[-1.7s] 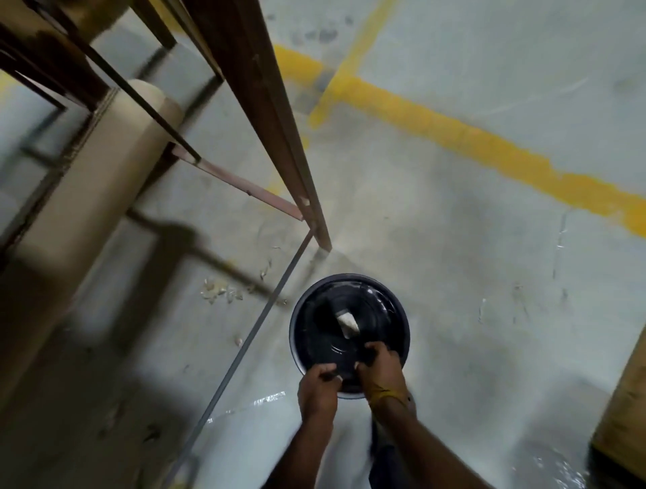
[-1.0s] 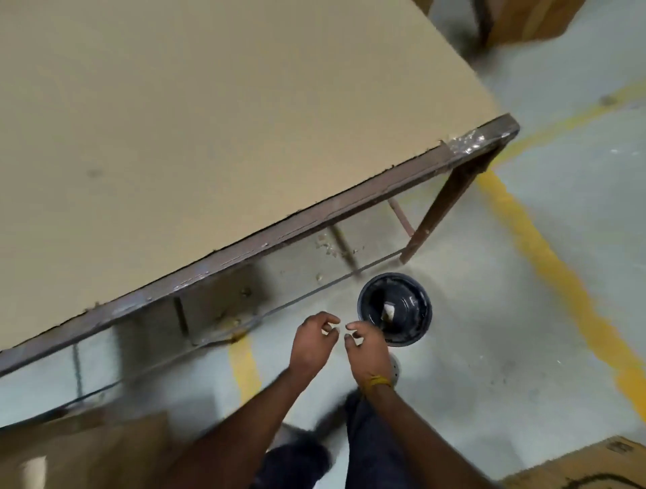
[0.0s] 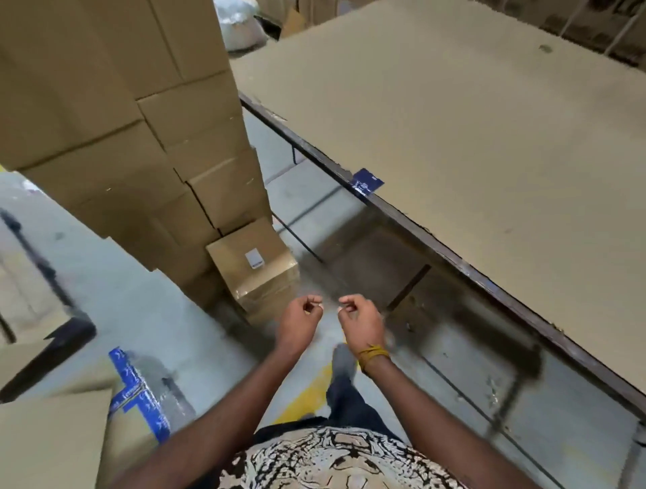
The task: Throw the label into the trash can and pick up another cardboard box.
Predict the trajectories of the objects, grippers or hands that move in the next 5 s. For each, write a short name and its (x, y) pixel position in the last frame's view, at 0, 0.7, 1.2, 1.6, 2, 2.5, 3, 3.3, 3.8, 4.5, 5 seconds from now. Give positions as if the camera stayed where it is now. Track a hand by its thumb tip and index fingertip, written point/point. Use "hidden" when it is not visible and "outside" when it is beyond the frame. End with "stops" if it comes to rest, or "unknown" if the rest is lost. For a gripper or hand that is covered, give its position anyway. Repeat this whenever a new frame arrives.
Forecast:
taped brown cardboard box: (253, 264) (253, 264) (255, 267) (255, 255) (276, 225) (502, 141) outside outside stops
white barcode label with blue back: (254, 258) (254, 258) (257, 265) (257, 255) (275, 228) (510, 133) outside outside stops
left hand: (319, 308)/(324, 304) (252, 259)/(243, 257) (247, 268)/(229, 261) (243, 262)/(229, 255) (245, 237)/(227, 219) (478, 129)/(465, 92) outside/(640, 134) outside outside stops
right hand: (343, 312)/(340, 304) (280, 255)/(278, 250) (270, 258)/(272, 247) (272, 251)/(274, 238) (296, 234)/(302, 211) (553, 151)/(584, 122) outside outside outside outside outside

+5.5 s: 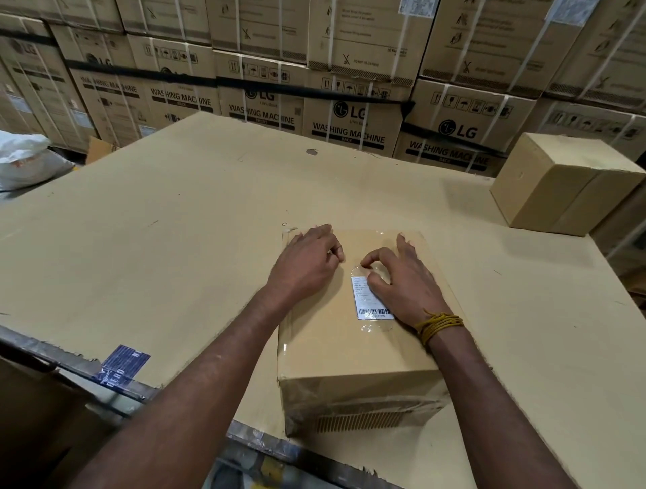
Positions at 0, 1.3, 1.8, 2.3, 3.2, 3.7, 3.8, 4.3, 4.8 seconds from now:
right hand: (372, 273)/(364, 263) (371, 273)/(365, 260) (370, 274)/(368, 262) (371, 273)/(362, 260) (380, 272)/(374, 260) (373, 266)/(372, 264) (374, 264)/(374, 267) (382, 261)/(377, 265) (365, 269)/(374, 248)

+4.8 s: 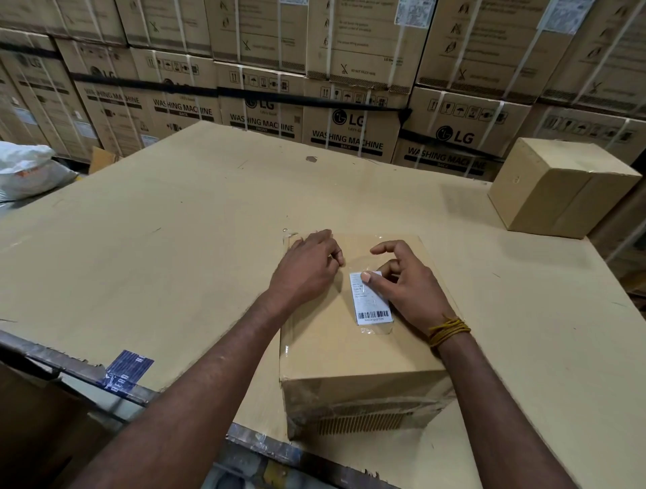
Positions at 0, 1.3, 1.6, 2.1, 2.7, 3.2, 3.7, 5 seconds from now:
white barcode label with blue back: (370, 297) (339, 222) (332, 224) (336, 229) (339, 231) (332, 230) (335, 234) (336, 235)
left hand: (330, 254)/(339, 260) (333, 220)/(331, 227) (326, 220)/(329, 220) (331, 224)/(336, 224) (332, 225)/(338, 223) (326, 224)/(332, 203) (329, 227)/(339, 222) (329, 231)/(340, 224)
right hand: (364, 272)/(373, 252) (347, 307)/(364, 267) (333, 308)/(350, 268) (319, 322)/(330, 275) (331, 292)/(348, 255) (333, 293)/(350, 257) (338, 291)/(351, 257) (319, 351)/(329, 295)

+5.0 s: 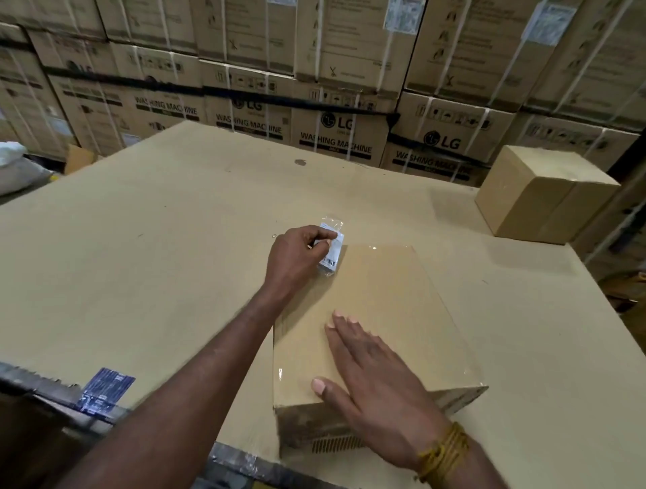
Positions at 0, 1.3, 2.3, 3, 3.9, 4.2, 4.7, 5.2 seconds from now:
taped brown cardboard box: (363, 345) (356, 347) (416, 360) (545, 326) (567, 253) (561, 240) (558, 235) (556, 238)
white barcode label with blue back: (330, 247) (328, 240) (398, 331) (508, 297) (546, 225) (545, 211) (546, 209) (529, 314)
left hand: (323, 242)/(334, 236) (327, 240)/(338, 236) (399, 343)/(416, 340) (570, 297)/(585, 296) (602, 217)/(605, 217) (593, 204)/(598, 204) (592, 206)/(601, 201) (606, 319)/(602, 317)
right hand: (315, 375)/(325, 313) (402, 297)/(420, 273) (450, 380)/(475, 353) (615, 342)/(612, 319) (627, 240)/(630, 230) (616, 225)/(618, 216) (619, 211)/(615, 208) (606, 323)/(601, 317)

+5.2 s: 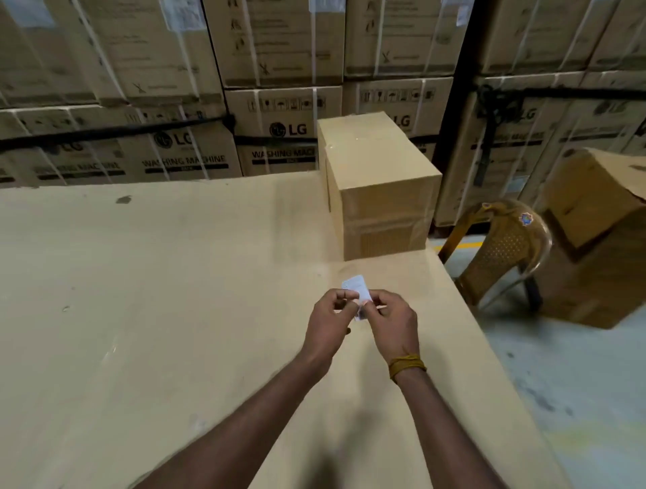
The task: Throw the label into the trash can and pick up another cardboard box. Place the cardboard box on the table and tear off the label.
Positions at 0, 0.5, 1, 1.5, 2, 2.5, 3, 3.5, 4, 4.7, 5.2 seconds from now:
white barcode label with blue back: (357, 294) (347, 449) outside outside outside outside outside hidden hidden hidden hidden
left hand: (357, 302)/(358, 299) outside outside outside outside outside outside outside outside outside outside
right hand: (366, 302)/(360, 299) outside outside outside outside outside outside outside outside outside outside

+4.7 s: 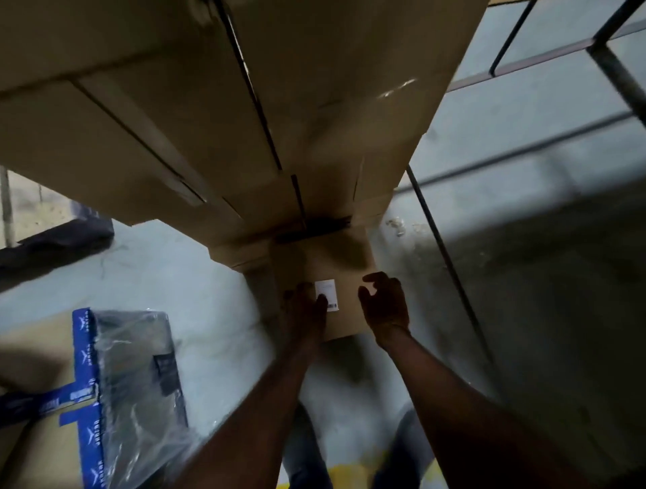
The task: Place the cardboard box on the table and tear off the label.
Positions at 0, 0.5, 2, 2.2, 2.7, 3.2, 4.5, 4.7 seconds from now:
left hand: (320, 295)/(307, 285) (311, 291)/(283, 272) unknown
right hand: (361, 290)/(364, 282) (346, 293)/(365, 268) unknown

